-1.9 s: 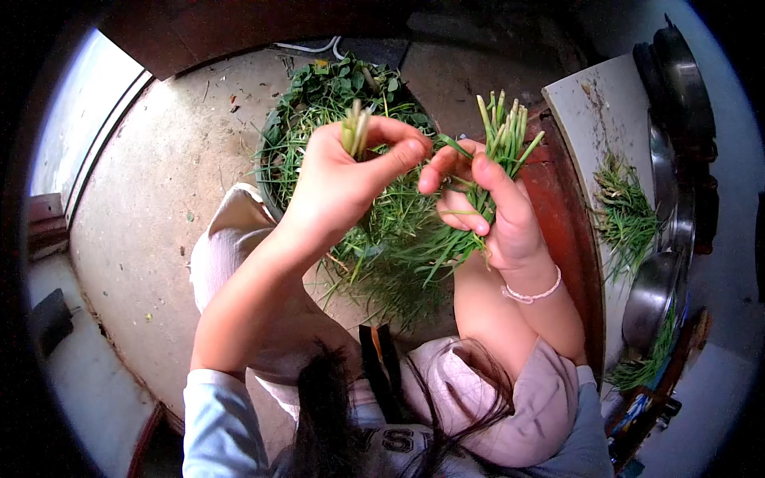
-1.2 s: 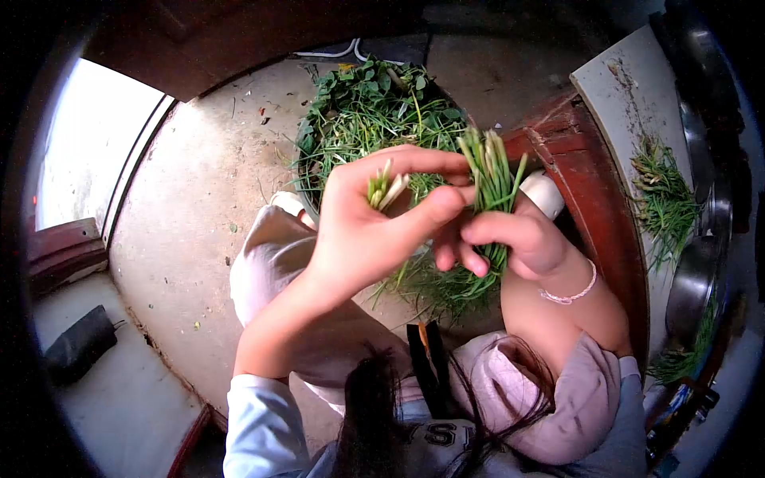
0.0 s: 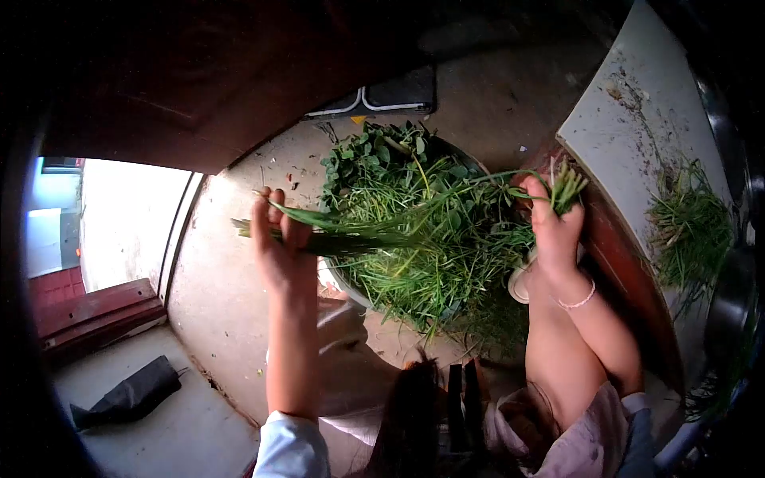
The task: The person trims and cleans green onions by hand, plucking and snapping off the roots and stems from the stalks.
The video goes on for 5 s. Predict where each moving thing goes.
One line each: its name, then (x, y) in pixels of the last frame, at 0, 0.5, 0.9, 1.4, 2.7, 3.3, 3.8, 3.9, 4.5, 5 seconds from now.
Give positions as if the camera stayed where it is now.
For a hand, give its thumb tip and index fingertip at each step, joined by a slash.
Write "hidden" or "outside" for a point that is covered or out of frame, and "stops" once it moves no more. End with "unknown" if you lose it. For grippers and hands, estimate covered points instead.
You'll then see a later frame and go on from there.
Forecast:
bunch of green onions with white ends: (320, 243) (365, 230) (372, 236) (390, 241) (425, 226) (337, 192) (401, 235) (401, 236) (404, 249) (386, 236)
bunch of green onions with brownish ends: (551, 203) (493, 234) (494, 226) (493, 230) (495, 240) (497, 246) (506, 240) (503, 243) (493, 242) (492, 242)
left hand: (264, 196)/(274, 189) (413, 222)/(419, 220) (411, 215)/(418, 211) (422, 224)/(419, 228) (434, 232)/(426, 224) (357, 186)/(353, 179) (453, 243)/(449, 236) (452, 245)/(447, 240) (439, 241)/(438, 243) (427, 227)/(425, 229)
right hand: (528, 184)/(530, 189) (444, 249)/(447, 235) (452, 238)/(456, 230) (450, 246)/(454, 231) (465, 246)/(473, 232) (472, 252)/(471, 254) (469, 263)/(469, 254) (468, 254)/(468, 251) (466, 257)/(464, 262) (467, 249)/(463, 266)

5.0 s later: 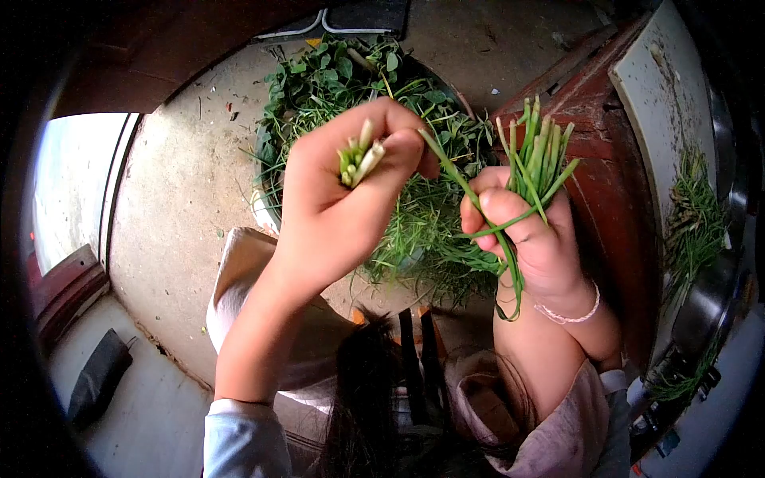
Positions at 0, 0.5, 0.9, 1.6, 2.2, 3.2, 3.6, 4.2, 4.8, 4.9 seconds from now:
bunch of green onions with white ends: (357, 161) (394, 160) (355, 135) (401, 164) (282, 114) (361, 151) (182, 162) (155, 254) (415, 153) (422, 143)
bunch of green onions with brownish ends: (530, 186) (529, 188) (556, 187) (543, 185) (536, 199) (548, 170) (547, 180) (471, 229) (533, 216) (543, 210)
left hand: (429, 150)/(423, 153) (448, 170)/(439, 174) (446, 146)/(443, 110) (488, 195)/(492, 153) (333, 75)/(369, 96) (299, 62)/outside (145, 112)/(161, 85) (117, 210)/(122, 185) (479, 177)/(479, 158) (494, 166)/(490, 156)
right hand: (493, 192)/(476, 216) (485, 187)/(482, 222) (518, 184)/(512, 226) (503, 178)/(509, 228) (504, 169)/(532, 219) (529, 142)/(513, 160) (538, 160)/(518, 147) (480, 207)/(450, 223) (525, 221)/(475, 249) (525, 218)/(476, 249)

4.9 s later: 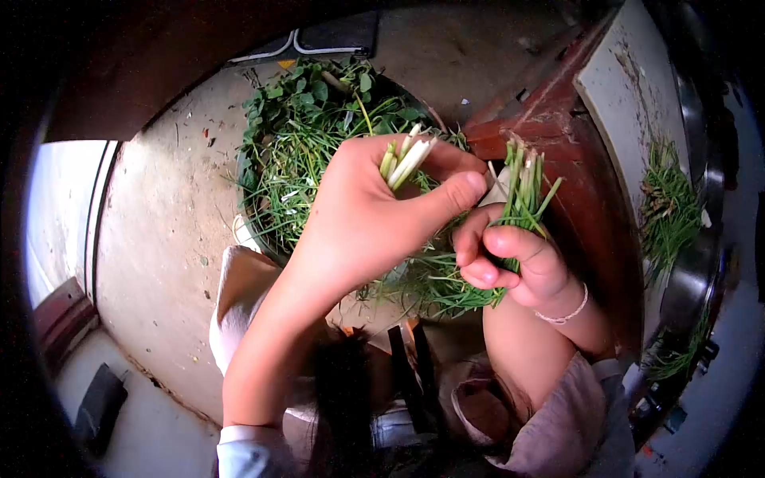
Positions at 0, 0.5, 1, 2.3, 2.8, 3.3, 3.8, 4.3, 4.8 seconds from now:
bunch of green onions with white ends: (402, 167) (382, 154) (286, 130) (377, 187) (378, 185) (334, 160) (380, 183) (384, 203) (389, 207)
bunch of green onions with brownish ends: (518, 219) (515, 221) (514, 203) (536, 221) (546, 219) (544, 215) (546, 215) (549, 218) (547, 222)
left hand: (470, 183)/(465, 173) (456, 151)/(457, 160) (364, 119)/(358, 98) (465, 190)/(474, 183) (459, 209)/(450, 206) (418, 149)/(401, 142) (450, 186)/(441, 189) (482, 212)/(472, 200) (466, 210)/(462, 207)
right hand: (501, 229)/(459, 260) (490, 235)/(451, 242) (490, 209)/(471, 193) (490, 220)/(471, 215) (486, 218)/(491, 224) (491, 218)/(485, 229) (495, 215)/(493, 228) (496, 223)/(486, 242) (482, 223)/(485, 242)

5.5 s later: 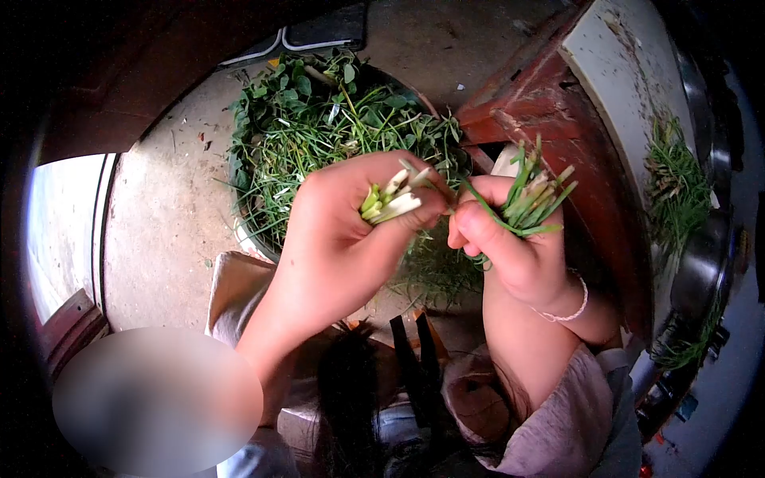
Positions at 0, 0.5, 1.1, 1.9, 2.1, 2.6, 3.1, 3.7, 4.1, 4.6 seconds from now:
bunch of green onions with white ends: (385, 202) (331, 174) (382, 171) (350, 208) (380, 212) (318, 165) (315, 190) (325, 175) (204, 125) (341, 194)
bunch of green onions with brownish ends: (526, 208) (535, 202) (496, 188) (477, 192) (466, 185) (530, 174) (521, 194) (521, 192) (538, 200) (533, 200)
left hand: (432, 207)/(435, 200) (399, 172)/(398, 186) (448, 159)/(455, 119) (446, 196)/(430, 178) (460, 213)/(427, 180) (411, 147)/(423, 141) (412, 171)/(417, 156) (393, 168)/(383, 164) (275, 84)/(266, 67) (437, 191)/(426, 184)
right hand: (468, 205)/(463, 230) (484, 199)/(475, 232) (438, 189)/(441, 191) (433, 223)/(417, 188) (425, 222)/(409, 177) (497, 151)/(476, 167) (452, 201)/(449, 200) (465, 191)/(460, 217) (480, 198)/(479, 222) (462, 202)/(474, 196)

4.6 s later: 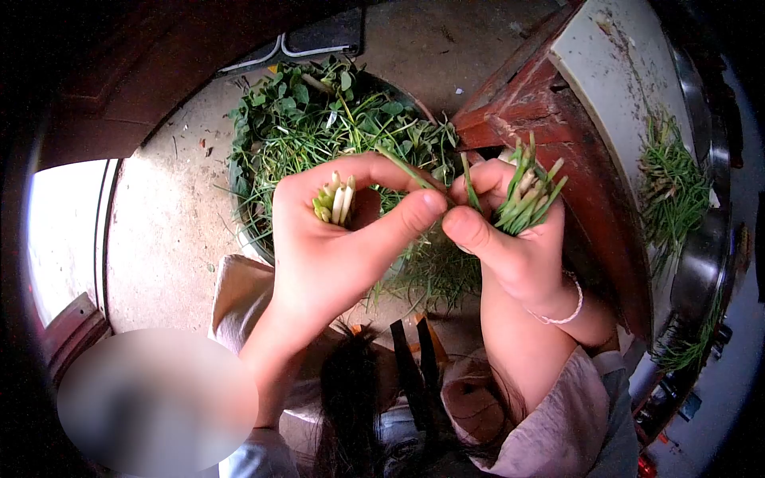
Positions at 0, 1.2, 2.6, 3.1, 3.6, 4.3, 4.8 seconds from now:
bunch of green onions with white ends: (335, 203) (343, 210) (349, 181) (324, 185) (313, 172) (331, 189) (339, 200)
bunch of green onions with brownish ends: (521, 206) (526, 203) (524, 197) (517, 191) (516, 189) (527, 201) (523, 204)
left hand: (427, 199)/(417, 192) (429, 189)/(432, 186) (440, 205)/(411, 107) (310, 111)/(366, 89) (398, 161)/(403, 158) (432, 178)/(433, 167) (424, 194)/(425, 188)
right hand: (452, 209)/(463, 203) (462, 205)/(460, 212) (461, 196)/(454, 208) (470, 179)/(433, 187) (482, 172)/(439, 189) (453, 213)/(455, 219) (458, 210)/(455, 226)

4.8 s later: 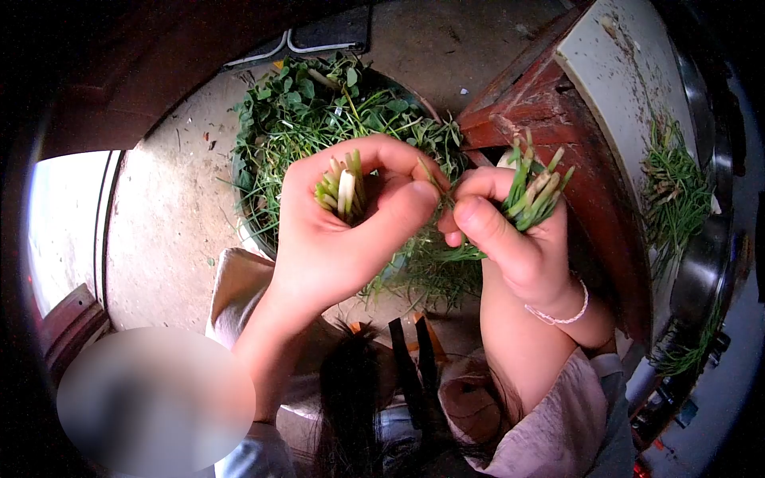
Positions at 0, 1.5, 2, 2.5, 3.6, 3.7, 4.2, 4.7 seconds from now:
bunch of green onions with white ends: (343, 191) (360, 187) (372, 206) (361, 206) (399, 223) (405, 225) (365, 209) (386, 235)
bunch of green onions with brownish ends: (526, 201) (535, 195) (519, 191) (510, 189) (528, 210) (533, 212) (544, 205) (535, 209)
left hand: (428, 188)/(429, 182) (438, 191)/(435, 157) (439, 209)/(429, 161) (424, 210)/(425, 179) (419, 212)/(417, 206) (421, 210)/(417, 207) (414, 194)/(404, 195) (427, 215)/(416, 209)
right hand: (461, 205)/(458, 221) (470, 189)/(474, 193) (456, 196)/(457, 190) (448, 199)/(452, 195) (456, 207)/(469, 198) (464, 212)/(477, 203) (480, 191)/(483, 185) (469, 207)/(470, 195)

